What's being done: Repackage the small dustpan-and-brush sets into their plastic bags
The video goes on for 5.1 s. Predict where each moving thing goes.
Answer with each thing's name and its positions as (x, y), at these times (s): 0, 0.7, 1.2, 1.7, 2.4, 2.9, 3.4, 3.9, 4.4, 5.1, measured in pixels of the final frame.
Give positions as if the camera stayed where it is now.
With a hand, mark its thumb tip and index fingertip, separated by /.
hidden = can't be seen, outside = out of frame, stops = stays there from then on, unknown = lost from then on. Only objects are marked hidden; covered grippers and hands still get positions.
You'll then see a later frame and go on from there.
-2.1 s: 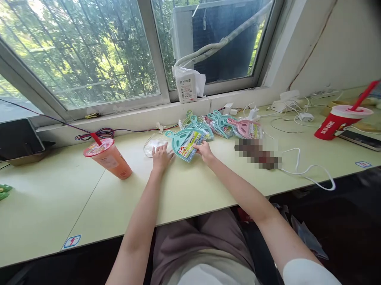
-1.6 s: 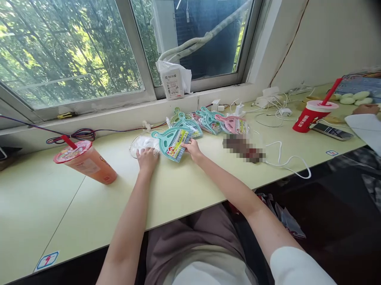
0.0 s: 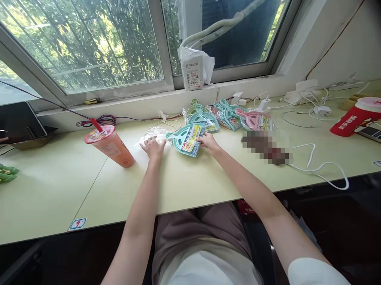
teal dustpan-and-brush set: (188, 139) (188, 138) (186, 134) (188, 134) (181, 141) (190, 134) (185, 137) (183, 134) (187, 128) (187, 129)
clear plastic bag: (153, 138) (155, 134) (165, 122) (153, 130) (157, 134) (162, 128) (168, 124) (173, 126) (182, 123) (182, 124)
left hand: (160, 141)/(158, 138) (159, 137)/(160, 137) (171, 135)/(173, 131) (152, 138)/(153, 134) (163, 137)/(166, 134) (163, 137)/(169, 133) (174, 134)/(171, 128) (174, 132)/(172, 131) (180, 134)/(184, 134) (187, 140)/(184, 135)
right hand: (196, 140)/(196, 135) (196, 138)/(197, 133) (192, 136)/(196, 130) (196, 134)/(199, 127) (189, 141)/(191, 134) (197, 137)/(200, 133) (190, 137)/(194, 135) (190, 136)/(194, 133) (194, 133)/(198, 132) (197, 133)/(199, 131)

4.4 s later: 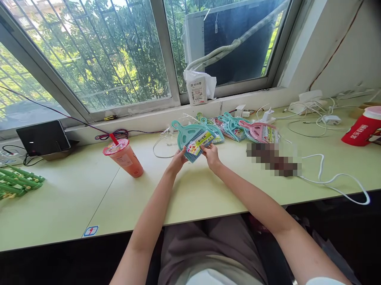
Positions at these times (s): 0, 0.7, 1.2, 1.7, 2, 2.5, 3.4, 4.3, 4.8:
teal dustpan-and-brush set: (193, 140) (193, 141) (198, 141) (200, 141) (194, 141) (197, 138) (195, 142) (196, 143) (201, 141)
clear plastic bag: (188, 135) (188, 136) (194, 136) (196, 137) (191, 136) (194, 135) (190, 138) (192, 140) (199, 140)
left hand: (186, 146)/(190, 145) (192, 151)/(190, 146) (199, 154)/(194, 145) (202, 155)/(197, 146) (195, 152)/(189, 146) (203, 154)/(202, 150) (191, 151)/(191, 152) (192, 153)/(195, 153) (194, 157)/(200, 154)
right hand: (199, 145)/(203, 143) (203, 144)/(204, 142) (209, 140)/(208, 143) (211, 138)/(209, 143) (201, 143)/(204, 142) (204, 143)/(208, 141) (201, 146)/(205, 143) (201, 147)/(204, 144) (206, 146)/(210, 145)

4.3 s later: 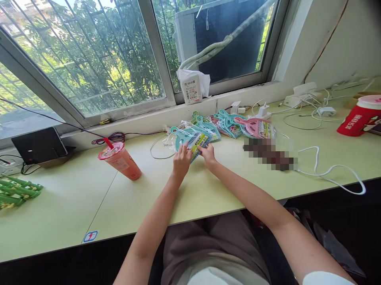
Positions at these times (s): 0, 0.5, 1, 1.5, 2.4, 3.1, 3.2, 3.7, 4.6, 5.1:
teal dustpan-and-brush set: (192, 142) (197, 140) (192, 141) (192, 139) (187, 140) (188, 141) (188, 141) (175, 140) (186, 143) (194, 137)
clear plastic bag: (188, 139) (195, 139) (191, 140) (192, 140) (188, 143) (189, 145) (189, 145) (178, 143) (186, 147) (194, 139)
left hand: (189, 152)/(191, 153) (190, 156)/(196, 153) (186, 146)/(187, 144) (181, 143)/(187, 144) (190, 152)/(189, 148) (190, 152)/(189, 149) (190, 152)/(188, 149) (171, 151)/(172, 147) (182, 157)/(183, 153) (192, 162)/(182, 142)
right hand: (197, 146)/(201, 143) (202, 145)/(206, 144) (197, 144)/(201, 142) (198, 144)/(202, 142) (196, 145)/(199, 142) (195, 146)/(200, 143) (195, 146)/(199, 143) (204, 141)/(194, 136) (197, 143)/(199, 133) (204, 137)/(206, 133)

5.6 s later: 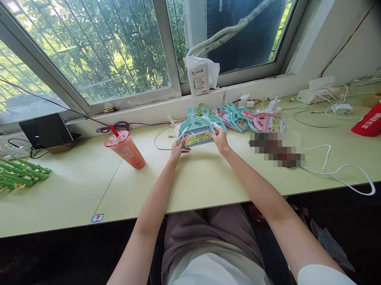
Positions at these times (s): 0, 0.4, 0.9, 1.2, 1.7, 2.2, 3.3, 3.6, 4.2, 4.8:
teal dustpan-and-brush set: (196, 131) (192, 131) (190, 131) (189, 133) (174, 134) (164, 140) (159, 144) stops
clear plastic bag: (196, 133) (192, 133) (190, 134) (189, 136) (174, 135) (164, 141) (157, 144) stops
teal dustpan: (214, 122) (214, 122) (214, 122) (214, 122) (214, 122) (214, 122) (186, 126) (181, 130) (180, 132) (183, 133)
small teal brush: (213, 120) (213, 120) (213, 120) (213, 120) (213, 120) (213, 120) (187, 125) (182, 128) (182, 131) (184, 133)
clear plastic bag: (216, 124) (216, 124) (216, 124) (216, 124) (216, 124) (216, 124) (189, 129) (184, 133) (185, 134) (182, 132)
colorful label card: hidden hidden hidden (211, 129) (211, 129) (211, 129) (193, 136) (189, 141) (190, 139) (194, 139)
left hand: (187, 139)/(186, 138) (184, 140)/(182, 140) (185, 139)/(181, 141) (175, 140)/(178, 145) (161, 140)/(164, 143) (153, 145)/(154, 148) (176, 134)/(181, 135) (179, 137)/(179, 137) (181, 137)/(178, 134) (183, 139)/(185, 138)
right hand: (206, 131)/(208, 125) (202, 133)/(206, 126) (197, 138)/(205, 127) (199, 137)/(198, 131) (203, 134)/(208, 126) (220, 134)/(228, 127) (208, 128)/(207, 127) (203, 133)/(203, 129) (197, 140)/(199, 147) (198, 134)/(200, 133)

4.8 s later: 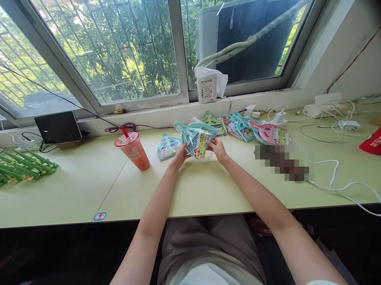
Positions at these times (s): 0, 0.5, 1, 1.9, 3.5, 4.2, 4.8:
teal dustpan: (196, 139) (203, 137) (212, 134) (211, 136) (192, 137) (195, 139) (187, 149)
small teal brush: (195, 139) (201, 137) (211, 133) (210, 136) (194, 138) (211, 149) (221, 155)
clear plastic bag: (192, 137) (168, 131) (171, 139) (174, 138) (182, 134) stops
colorful label card: (202, 145) (211, 141) (218, 137) (216, 140) (211, 135) (216, 140) hidden
left hand: (189, 143)/(191, 143) (158, 145)/(163, 141) (161, 147)/(157, 142) (180, 148)/(178, 141) (188, 143)/(185, 139) (186, 142)/(184, 139) (172, 146)/(173, 145)
right hand: (204, 140)/(207, 140) (214, 138)/(214, 136) (221, 137)/(222, 134) (220, 138)/(221, 136) (205, 140)/(205, 131) (204, 141)/(207, 143) (217, 145)/(223, 144)

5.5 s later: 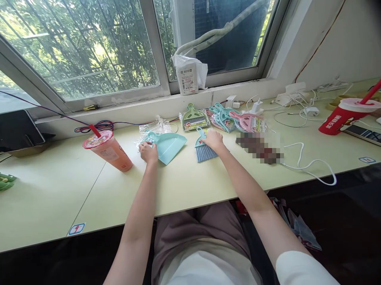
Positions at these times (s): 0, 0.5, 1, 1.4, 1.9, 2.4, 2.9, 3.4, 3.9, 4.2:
teal dustpan: (169, 146) (169, 146) (169, 146) (169, 146) (183, 148) (188, 151) (188, 152) (188, 152) (186, 146) (173, 137)
small teal brush: (205, 148) (204, 148) (205, 148) (204, 148) (183, 146) (188, 150) (187, 150) (187, 151) (186, 146) (174, 137)
colorful label card: hidden (205, 136) (207, 133) (207, 137) (192, 133) hidden hidden hidden (204, 136) (196, 145)
left hand: (153, 145)/(151, 144) (152, 145)/(151, 143) (149, 144)/(150, 142) (156, 146)/(155, 145) (170, 137)/(170, 134) (181, 141)/(181, 142) (182, 142)/(180, 142) (182, 142)/(180, 142) (181, 146)/(180, 142) (168, 139)/(164, 135)
right hand: (202, 140)/(207, 138) (205, 138)/(206, 141) (212, 131)/(210, 132) (208, 140)/(207, 139) (190, 134)/(188, 133) (188, 139)/(186, 136) (186, 142)/(187, 137) (187, 142)/(187, 139) (201, 137)/(201, 136) (194, 150)/(195, 147)

